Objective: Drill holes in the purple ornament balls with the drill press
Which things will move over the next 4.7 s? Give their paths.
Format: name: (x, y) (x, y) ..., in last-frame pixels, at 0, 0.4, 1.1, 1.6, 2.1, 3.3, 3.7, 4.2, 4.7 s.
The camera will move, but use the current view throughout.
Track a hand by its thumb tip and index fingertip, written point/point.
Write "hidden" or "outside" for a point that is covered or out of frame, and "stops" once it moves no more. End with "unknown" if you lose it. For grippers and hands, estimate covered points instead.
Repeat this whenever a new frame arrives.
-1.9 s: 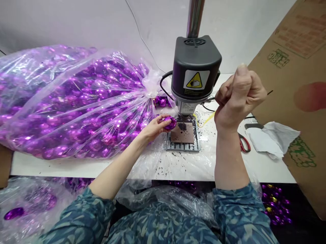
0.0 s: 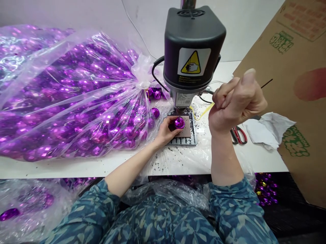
purple ornament ball: (179, 123) (179, 123) (179, 123) (174, 135) (157, 190) hidden hidden hidden hidden
purple ornament ball: (155, 113) (155, 113) (155, 113) (155, 113) (154, 110) (177, 122) stops
left hand: (182, 130)/(177, 118) (182, 130)/(178, 118) (182, 130)/(176, 119) (180, 143)/(177, 133) (157, 114)/(161, 111) (179, 128)/(175, 117) (183, 129)/(178, 118) stops
right hand: (256, 69)/(230, 109) (244, 89)/(228, 115) (226, 109)/(218, 122) (271, 34)/(232, 85) (255, 44)/(230, 86) (268, 53)/(231, 90) (270, 55)/(233, 93) (243, 86)/(232, 114) (232, 99)/(223, 119)

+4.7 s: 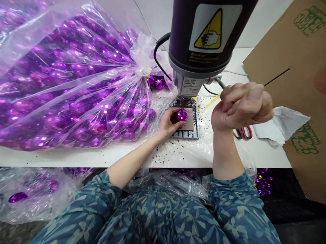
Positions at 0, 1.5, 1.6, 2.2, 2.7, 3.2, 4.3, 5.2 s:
drill press feed lever: (221, 83) (227, 75) (228, 74) (229, 75) (231, 75) (230, 76) (229, 78) (221, 85)
purple ornament ball: (152, 114) (151, 111) (154, 111) (171, 115) (166, 116) (176, 116) (181, 116) (182, 116)
left hand: (186, 122)/(181, 111) (150, 115)/(153, 113) (153, 115)/(156, 112) (171, 111)/(171, 105) (162, 106)/(168, 109) (179, 121)/(175, 110) (186, 122)/(180, 111) (186, 122)/(180, 111)
right hand: (255, 86)/(235, 112) (301, 17)/(253, 63) (304, 14)/(251, 66) (315, 16)/(250, 73) unknown

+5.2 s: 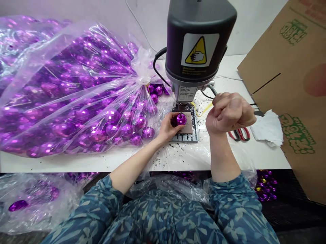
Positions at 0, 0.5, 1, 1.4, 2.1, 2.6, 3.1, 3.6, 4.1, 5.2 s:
drill press feed lever: (213, 91) (217, 82) (217, 81) (218, 80) (217, 82) (218, 84) (218, 84) (214, 86) (213, 89) (217, 82)
purple ornament ball: (181, 119) (180, 121) (178, 178) hidden hidden hidden hidden hidden hidden hidden
purple ornament ball: (154, 98) (154, 98) (154, 98) (154, 93) (171, 118) (177, 116) (181, 119) (182, 119) (181, 119) (181, 191)
left hand: (185, 125)/(179, 115) (183, 128)/(178, 118) (176, 130)/(182, 127) (160, 100)/(162, 95) (174, 116)/(167, 111) (179, 118)/(173, 112) (183, 124)/(178, 115) (184, 125)/(178, 115) (184, 125)/(178, 115) (173, 128)/(177, 125)
right hand: (233, 98)/(226, 114) (278, 26)/(236, 85) (284, 19)/(240, 78) (279, 25)/(237, 82) (277, 35)/(236, 81) (280, 42)/(236, 85) (285, 42)/(240, 87) (270, 60)/(237, 100) (239, 92)/(227, 112) (279, 26)/(240, 83)

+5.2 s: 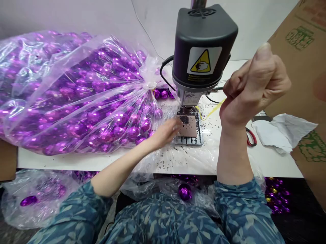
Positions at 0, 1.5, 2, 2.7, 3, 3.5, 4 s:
purple ornament ball: hidden (155, 124) (174, 122) (182, 121) (179, 121) (183, 121) (185, 122)
left hand: (177, 131)/(181, 128) (158, 129)/(162, 123) (169, 115)/(175, 117) (185, 125)/(179, 116) (182, 122)/(176, 116) (184, 125)/(179, 116) (189, 128)/(183, 118)
right hand: (275, 42)/(242, 89) (272, 61)/(238, 95) (271, 59)/(239, 96) (291, 64)/(245, 98) (289, 60)/(242, 95) (273, 9)/(249, 48) (273, 10)/(252, 48)

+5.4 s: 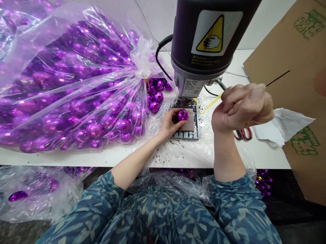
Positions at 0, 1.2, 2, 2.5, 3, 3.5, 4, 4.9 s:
drill press feed lever: (222, 85) (227, 76) (228, 77) (227, 78) (231, 76) (230, 69) (230, 74) (229, 75)
purple ornament ball: (183, 116) (182, 159) stops
purple ornament ball: (154, 106) (159, 97) (171, 109) (179, 110) (182, 114) (184, 116) stops
left hand: (187, 121)/(181, 111) (164, 113)/(168, 110) (167, 101)/(167, 101) (180, 115)/(176, 105) (183, 122)/(178, 110) (187, 122)/(180, 110) stops
right hand: (258, 85)/(236, 112) (299, 20)/(251, 74) (300, 24)/(247, 82) (294, 29)/(248, 77) (309, 17)/(249, 71) outside/(284, 21) unknown

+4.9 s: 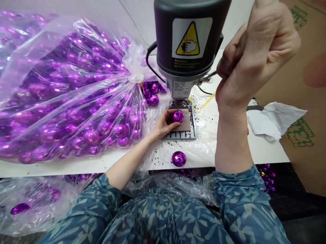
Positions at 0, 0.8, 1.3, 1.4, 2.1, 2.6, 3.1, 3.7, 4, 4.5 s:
drill press feed lever: (213, 74) (210, 82) (210, 85) (210, 85) (213, 75) (212, 71) (213, 72) stops
purple ornament ball: (178, 117) (177, 116) (177, 116) (177, 116) (174, 138) (169, 185) hidden hidden hidden hidden
purple ornament ball: (153, 100) (153, 100) (153, 100) (153, 100) (153, 100) (153, 100) (159, 101) (171, 112) (175, 114) (178, 116)
left hand: (182, 123)/(177, 112) (181, 123)/(176, 112) (181, 123)/(176, 112) (181, 123)/(176, 112) (178, 145)/(177, 134) (159, 118)/(167, 114) (163, 101)/(161, 96) (173, 113)/(166, 108) (177, 117)/(170, 109) (182, 122)/(176, 111)
right hand: outside/(241, 52) (246, 73)/(232, 105) (229, 95)/(228, 111) (228, 97)/(228, 111) (265, 8)/(233, 61) outside/(235, 67) outside/(236, 68) (289, 8)/(235, 69) unknown

